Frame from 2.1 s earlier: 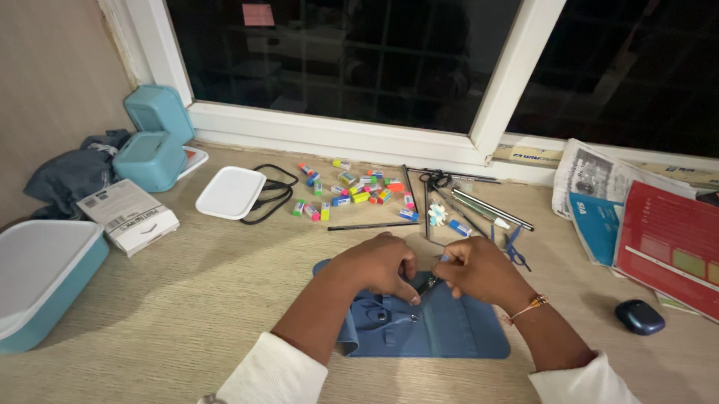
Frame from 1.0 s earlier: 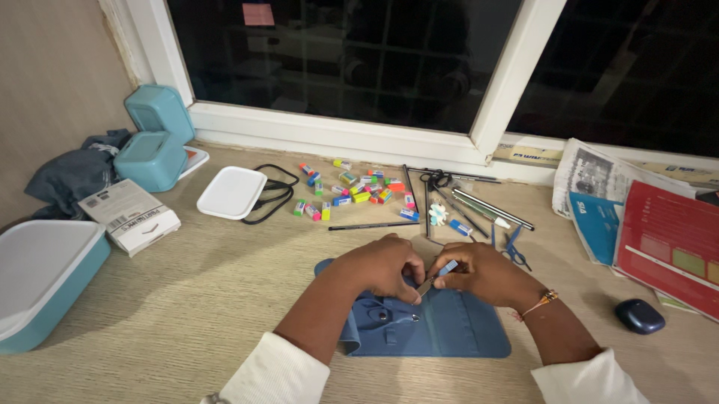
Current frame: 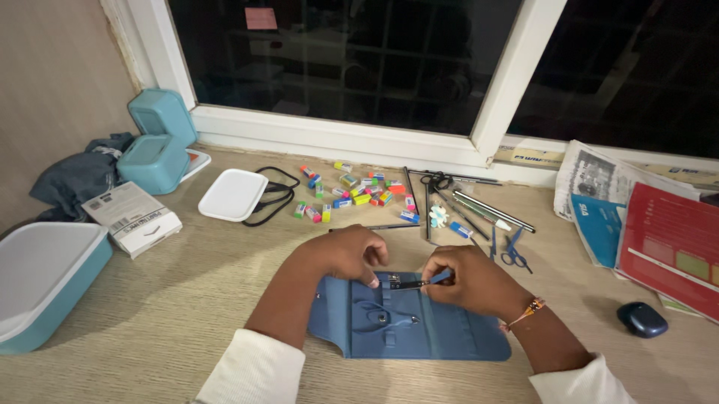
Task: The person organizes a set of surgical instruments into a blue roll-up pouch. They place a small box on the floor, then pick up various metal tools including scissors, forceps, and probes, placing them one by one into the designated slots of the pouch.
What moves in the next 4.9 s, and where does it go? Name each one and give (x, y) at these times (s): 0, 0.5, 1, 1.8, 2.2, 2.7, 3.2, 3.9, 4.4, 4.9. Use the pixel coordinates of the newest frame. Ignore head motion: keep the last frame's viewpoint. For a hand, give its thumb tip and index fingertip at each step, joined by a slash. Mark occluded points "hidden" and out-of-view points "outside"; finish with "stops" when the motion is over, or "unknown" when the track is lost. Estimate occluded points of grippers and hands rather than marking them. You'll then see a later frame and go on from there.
nail clipper with blue lever: (420, 282) (419, 283) (418, 282) (411, 284) (404, 286) (402, 286) (400, 286) (399, 285) (398, 285) (392, 285)
right hand: (425, 292)/(428, 282) (425, 294)/(427, 283) (422, 292)/(427, 282) (415, 297)/(414, 281) (418, 298)/(414, 287) (413, 298)/(412, 286) (415, 296)/(413, 285) (411, 293)/(412, 285) (410, 293)/(411, 285) (401, 293)/(407, 285)

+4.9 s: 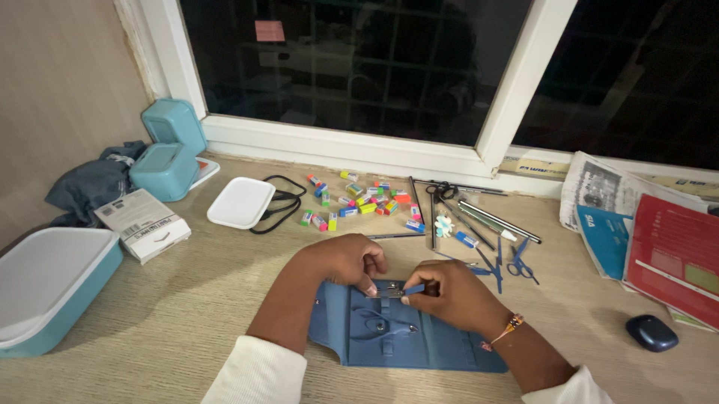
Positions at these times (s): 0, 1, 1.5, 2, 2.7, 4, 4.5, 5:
right hand: (406, 302)/(411, 293) (421, 303)/(423, 295) (419, 304)/(419, 296) (421, 299)/(418, 293) (413, 292)/(407, 288) (403, 297)/(400, 290) (403, 300)/(397, 290) (406, 304)/(397, 293)

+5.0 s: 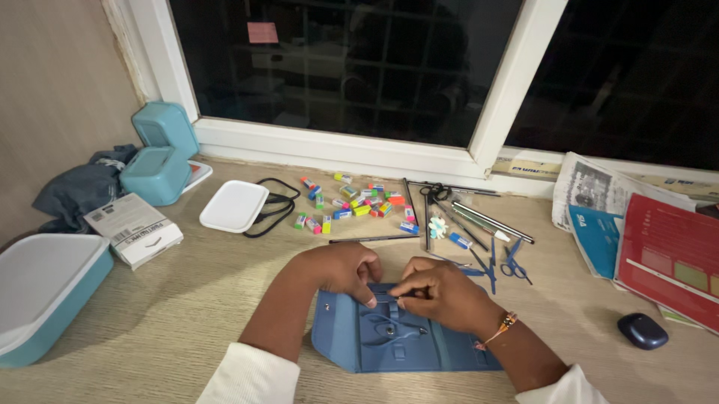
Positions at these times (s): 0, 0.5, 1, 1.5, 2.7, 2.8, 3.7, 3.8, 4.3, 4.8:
flat blue tweezers: hidden hidden (462, 271) (462, 271) (462, 271) (462, 271) (450, 268) (436, 278) (428, 261) (423, 267)
left hand: (371, 308)/(375, 281) (382, 275)/(370, 269) (387, 270)/(386, 268) (383, 296)/(382, 288) (378, 289)/(376, 278) (380, 288)/(377, 279) stops
right hand: (402, 307)/(392, 296) (447, 254)/(443, 250) (503, 239)/(503, 238) (528, 242)/(524, 240) (535, 240)/(527, 233) (516, 248)/(506, 239) (444, 278)/(438, 273) (436, 285)/(432, 278) (423, 272)/(420, 274) (434, 280)/(425, 280)

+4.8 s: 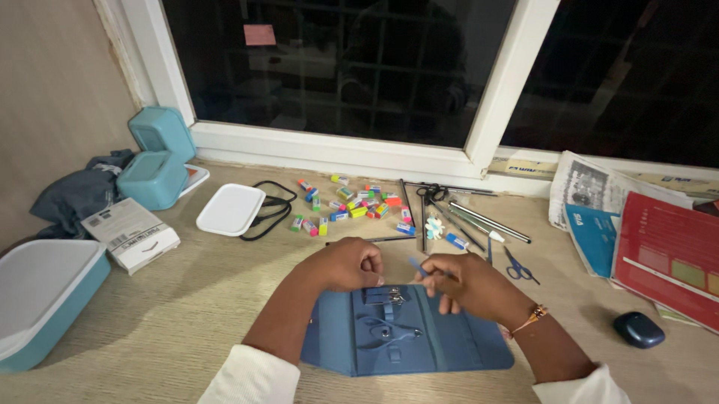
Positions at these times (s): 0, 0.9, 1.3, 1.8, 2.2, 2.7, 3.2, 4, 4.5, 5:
flat blue tweezers: (419, 268) (414, 305) (406, 308) (403, 309) (396, 311) (379, 308) stops
metal nail file with blue handle: (476, 260) (476, 260) (476, 260) (476, 260) (476, 260) (476, 260) (476, 260) (477, 264) (457, 243) (419, 312)
left hand: (379, 286)/(373, 278) (378, 291)/(373, 280) (378, 296)/(373, 282) (377, 296)/(375, 282) (377, 304)/(375, 283) (383, 287)/(371, 278) (372, 260)/(365, 259) (372, 263)/(364, 261) stops
right hand: (430, 281)/(421, 281) (435, 308)/(431, 301) (425, 313)/(421, 305) (420, 315)/(416, 303) (413, 317)/(418, 313) (498, 247)/(497, 248) (489, 277)/(493, 275) (487, 276)/(495, 276) (478, 256)/(475, 256) (442, 311)/(436, 309)

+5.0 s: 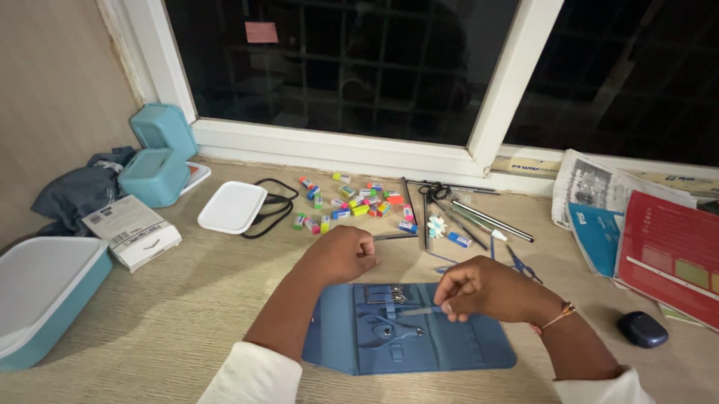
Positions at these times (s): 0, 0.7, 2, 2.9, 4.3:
metal nail file with blue handle: (422, 311) (414, 313) (404, 316) (388, 309) (415, 314)
right hand: (446, 310)/(439, 308) (433, 316)/(431, 313) (429, 321)/(432, 317) (530, 239)/(531, 238) (433, 323)/(441, 320)

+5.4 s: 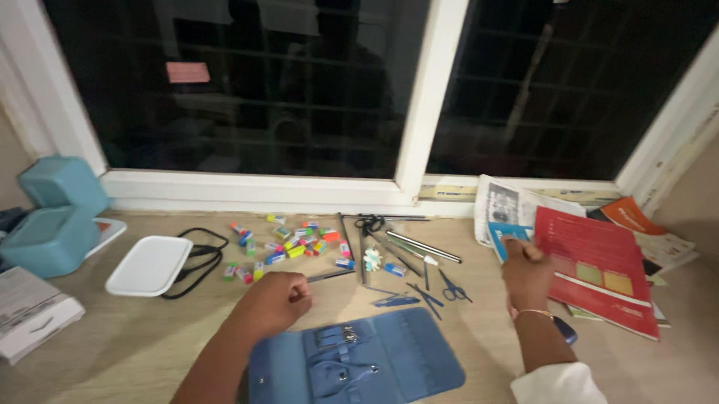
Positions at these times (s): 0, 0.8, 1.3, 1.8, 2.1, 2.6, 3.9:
left hand: (308, 303)/(303, 303) (310, 302)/(304, 300) (307, 277)/(303, 269) (306, 277)/(294, 286) (301, 268)/(293, 273) (304, 275)/(298, 274) (301, 278)/(300, 276)
right hand: (508, 240)/(501, 243) (471, 255)/(464, 260) (453, 253)/(463, 280) (452, 256)/(467, 276) (474, 261)/(476, 260) (455, 265)/(455, 271) (418, 292)/(417, 287)

